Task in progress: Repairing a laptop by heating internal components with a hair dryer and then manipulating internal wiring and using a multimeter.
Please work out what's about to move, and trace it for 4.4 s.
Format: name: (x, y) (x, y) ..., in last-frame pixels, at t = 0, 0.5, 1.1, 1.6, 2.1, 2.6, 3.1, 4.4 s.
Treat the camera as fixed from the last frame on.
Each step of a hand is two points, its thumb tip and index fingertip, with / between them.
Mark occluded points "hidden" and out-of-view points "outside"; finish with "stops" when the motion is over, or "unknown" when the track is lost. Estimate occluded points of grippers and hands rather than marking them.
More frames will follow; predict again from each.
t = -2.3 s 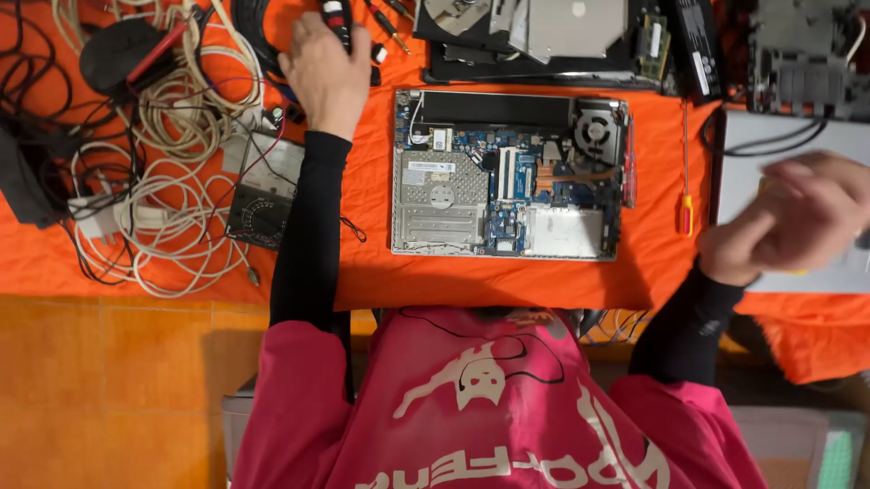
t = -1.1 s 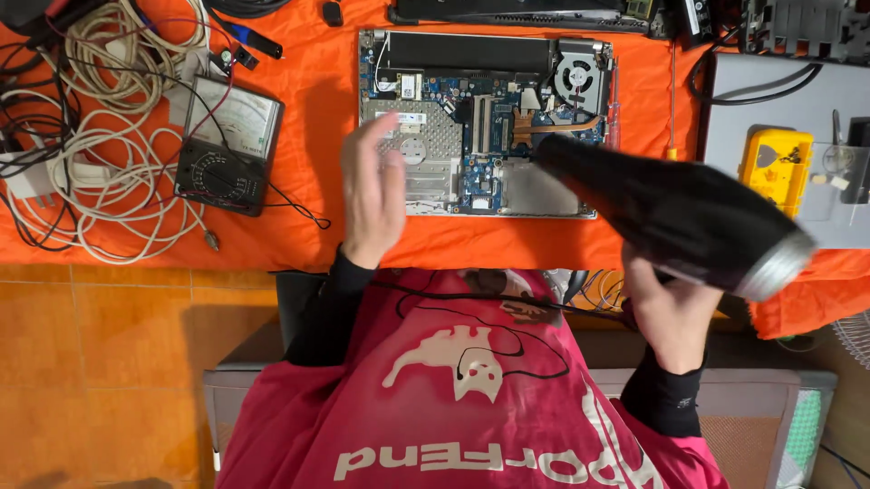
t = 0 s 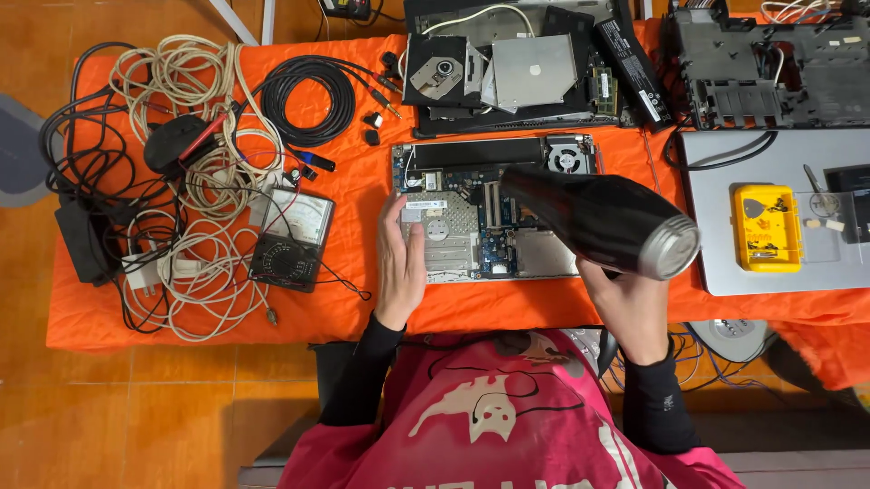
black hair dryer: (609, 221) (556, 200) (484, 173) (523, 176) (647, 199) (683, 191) (722, 246) (615, 300)
right hand: (584, 255)/(591, 227) (542, 240)/(541, 216) (486, 222)/(497, 208) (517, 231)/(534, 235) (616, 233)/(627, 225) (643, 225)/(661, 218) (672, 277)/(695, 261) (606, 311)/(597, 275)

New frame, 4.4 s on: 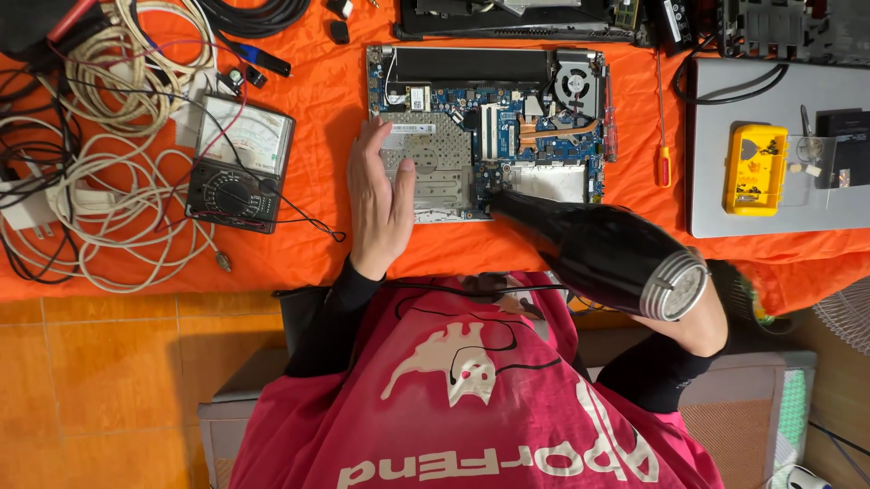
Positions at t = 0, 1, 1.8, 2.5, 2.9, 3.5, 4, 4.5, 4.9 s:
black hair dryer: (612, 255) (646, 191) (747, 182) (744, 158) (743, 148) (712, 141) (671, 160) (682, 176) (640, 165)
right hand: (598, 266)/(597, 229) (609, 225)/(622, 197) (688, 216)/(701, 216) (682, 192)/(703, 186) (682, 184)/(701, 181) (661, 180)/(689, 167) (628, 205)/(633, 204) (635, 208)/(648, 180) (611, 204)/(616, 167)

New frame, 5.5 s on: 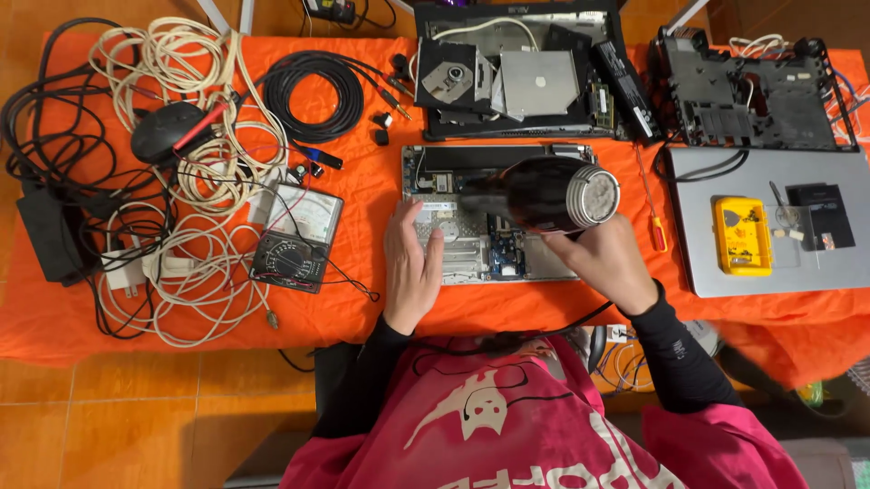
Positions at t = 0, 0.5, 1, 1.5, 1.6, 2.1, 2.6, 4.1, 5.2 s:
black hair dryer: (546, 194) (503, 184) (479, 158) (493, 171) (506, 182) (588, 199) (669, 180) (689, 254) (612, 261)
right hand: (551, 239)/(554, 221) (517, 226)/(513, 206) (496, 202)/(500, 189) (508, 218)/(519, 214) (517, 226)/(520, 213) (582, 247)/(581, 217) (642, 227)/(651, 214) (666, 302)/(670, 269) (603, 312)/(599, 281)

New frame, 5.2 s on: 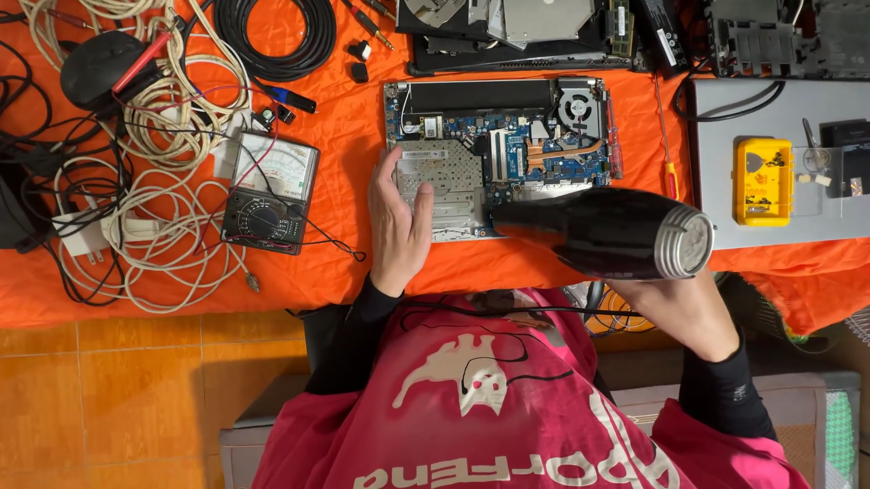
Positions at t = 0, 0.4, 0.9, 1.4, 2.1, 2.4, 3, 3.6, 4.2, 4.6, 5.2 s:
black hair dryer: (614, 232) (595, 190) (503, 96) outside outside (328, 63) stops
left hand: (426, 187)/(397, 152) (392, 183)/(364, 147) (374, 182)/(356, 145) (422, 206)/(377, 149) (388, 173)/(355, 134) (428, 109)/(421, 73) (482, 204)/(475, 124) (414, 115)/(423, 79) (438, 167)/(430, 112) (428, 174)/(421, 123) (414, 161)/(408, 113)
right hand: (601, 275)/(600, 242) (573, 231)/(571, 192) (502, 158)/(492, 130) outside (332, 47)/(335, 21) (551, 45)/(532, 27) (582, 85)/(567, 77) (594, 98)/(581, 99) (623, 87)/(615, 88) (599, 108)/(594, 110) (602, 113)/(599, 117)

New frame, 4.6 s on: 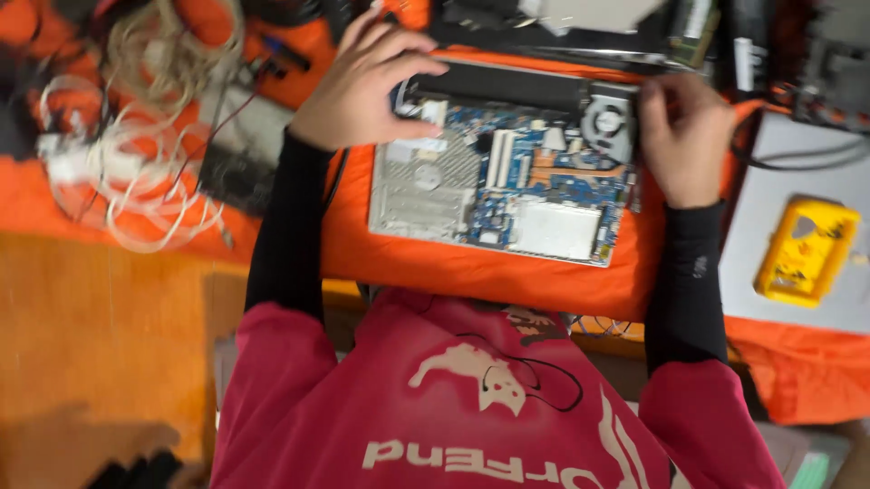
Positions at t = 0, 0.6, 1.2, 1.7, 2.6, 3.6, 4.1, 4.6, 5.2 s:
yellow and red screwdriver: (693, 176) (693, 176) (693, 176) (693, 176) (693, 176) (693, 176) (693, 176) (671, 218) (820, 229)
translucent red screwdriver: (636, 194) (636, 194) (636, 194) (636, 194) (636, 194) (644, 147) (654, 148) (671, 160) (671, 160)
left hand: (434, 136)/(437, 76) (425, 117)/(426, 61) (435, 126)/(433, 64) (427, 130)/(429, 34) (406, 14)/(406, 0) (408, 33)/(402, 8) (432, 89)/(422, 40) (435, 141)/(435, 71) (437, 126)/(434, 95)
right hand: (659, 97)/(653, 95) (664, 100)/(660, 104) (652, 69)/(653, 71) (667, 70)/(664, 74) (671, 73)/(674, 112) (648, 154)/(669, 123) (653, 184)/(674, 162) (674, 243)/(691, 233) outside

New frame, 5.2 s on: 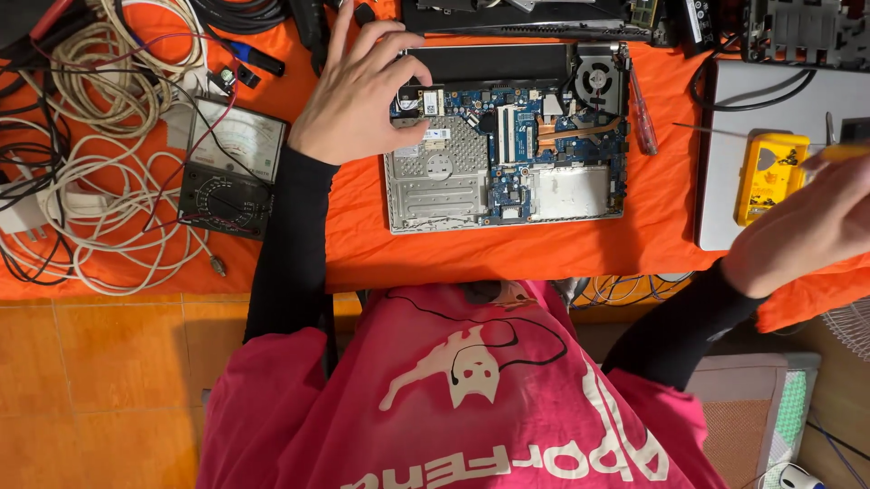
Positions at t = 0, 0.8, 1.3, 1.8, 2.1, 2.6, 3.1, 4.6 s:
yellow and red screwdriver: (805, 152) (477, 16) (469, 21) (467, 23) (448, 61) (445, 80) (484, 37) (476, 62)
left hand: (419, 122)/(411, 90) (418, 118)/(418, 95) (422, 116)/(422, 92) (422, 115)/(423, 90) (419, 118)/(434, 74) (420, 111)/(427, 69) (415, 49)/(407, 42) (431, 52)/(403, 74)
right hand: (857, 162)/(841, 158) (471, 22)/outside (467, 27)/outside (459, 35)/outside (430, 80)/(424, 44) (427, 79)/(416, 67) (464, 48)/(464, 36) (448, 65)/(455, 57)

